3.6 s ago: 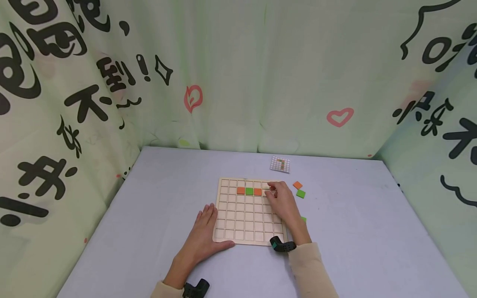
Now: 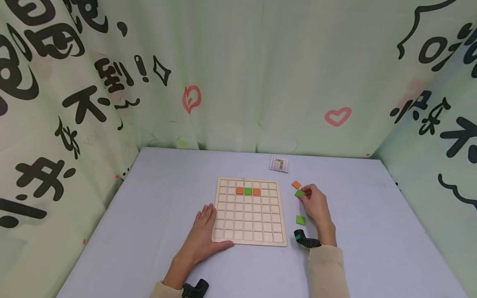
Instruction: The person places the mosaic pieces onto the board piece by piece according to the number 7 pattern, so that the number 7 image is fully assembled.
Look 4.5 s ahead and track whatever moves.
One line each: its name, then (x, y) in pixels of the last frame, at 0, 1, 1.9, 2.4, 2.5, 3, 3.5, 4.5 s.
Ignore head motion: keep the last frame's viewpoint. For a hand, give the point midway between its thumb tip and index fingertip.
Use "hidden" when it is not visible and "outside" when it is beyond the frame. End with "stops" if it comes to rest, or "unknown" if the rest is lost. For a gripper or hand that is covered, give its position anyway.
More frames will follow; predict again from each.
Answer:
green square mosaic tile: (299, 194) (291, 192) (277, 192) (270, 193) (269, 193) (263, 196) (257, 199) (257, 200)
right hand: (306, 191) (298, 189) (285, 189) (278, 191) (276, 191) (269, 193) (264, 196) (263, 197)

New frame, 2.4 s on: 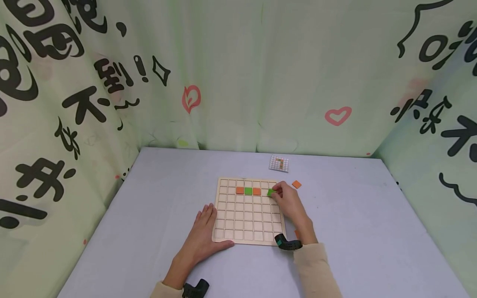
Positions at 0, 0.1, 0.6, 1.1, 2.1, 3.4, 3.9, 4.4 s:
green square mosaic tile: (271, 193) (269, 193) (263, 196) (257, 198) stops
right hand: (278, 190) (276, 191) (269, 193) (264, 195) (263, 197) (282, 184) (289, 183) (295, 182)

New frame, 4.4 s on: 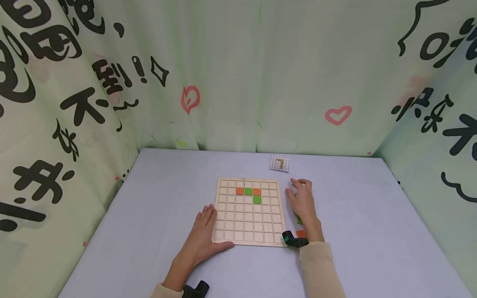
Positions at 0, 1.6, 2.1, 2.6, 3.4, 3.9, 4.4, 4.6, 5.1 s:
orange square mosaic tile: hidden (294, 189) (293, 189) (289, 188) (283, 189) (277, 192) (269, 196) (267, 198) (261, 203)
right hand: (295, 183) (297, 187) (297, 187) (294, 186) (289, 187) (284, 190) (276, 194) (274, 196) (268, 200)

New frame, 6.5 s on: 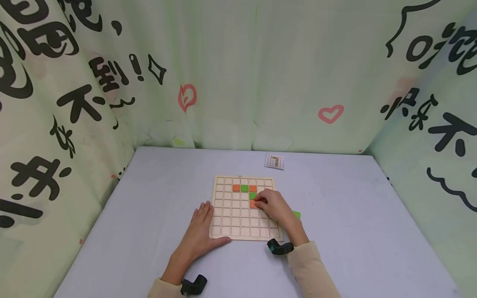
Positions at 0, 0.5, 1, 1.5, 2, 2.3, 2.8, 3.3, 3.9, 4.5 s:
right hand: (260, 201) (260, 202) (262, 201) (270, 199) (278, 200) (282, 201) (290, 206) (296, 210) (300, 213) (301, 212)

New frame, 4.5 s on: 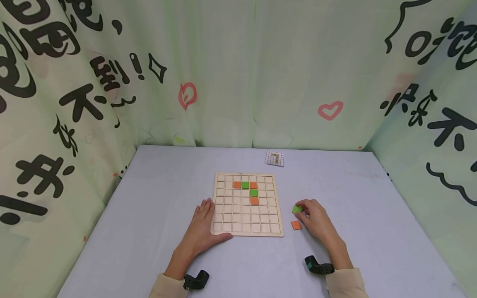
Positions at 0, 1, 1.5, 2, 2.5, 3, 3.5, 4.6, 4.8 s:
green square mosaic tile: (297, 209) (293, 207) (284, 205) (276, 206) (270, 206) (263, 207) (257, 208) stops
right hand: (301, 209) (298, 205) (291, 203) (282, 204) (276, 204) (269, 205) (264, 206) stops

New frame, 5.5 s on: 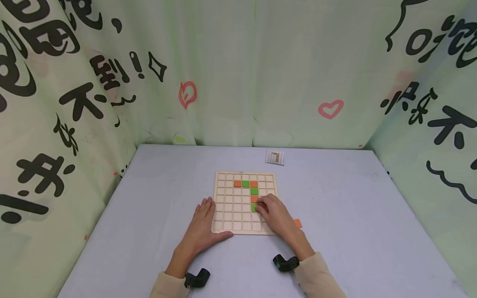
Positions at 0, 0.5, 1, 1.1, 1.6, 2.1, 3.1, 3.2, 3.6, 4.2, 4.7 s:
orange square mosaic tile: (298, 223) (298, 223) (298, 223) (298, 223) (298, 223) (298, 223) (298, 224) (298, 224) (297, 223) (295, 218) (286, 213)
right hand: (262, 204) (268, 205) (275, 207) (276, 207) (284, 211) (289, 215) (301, 222) (301, 223) (300, 222) (298, 217) (289, 211)

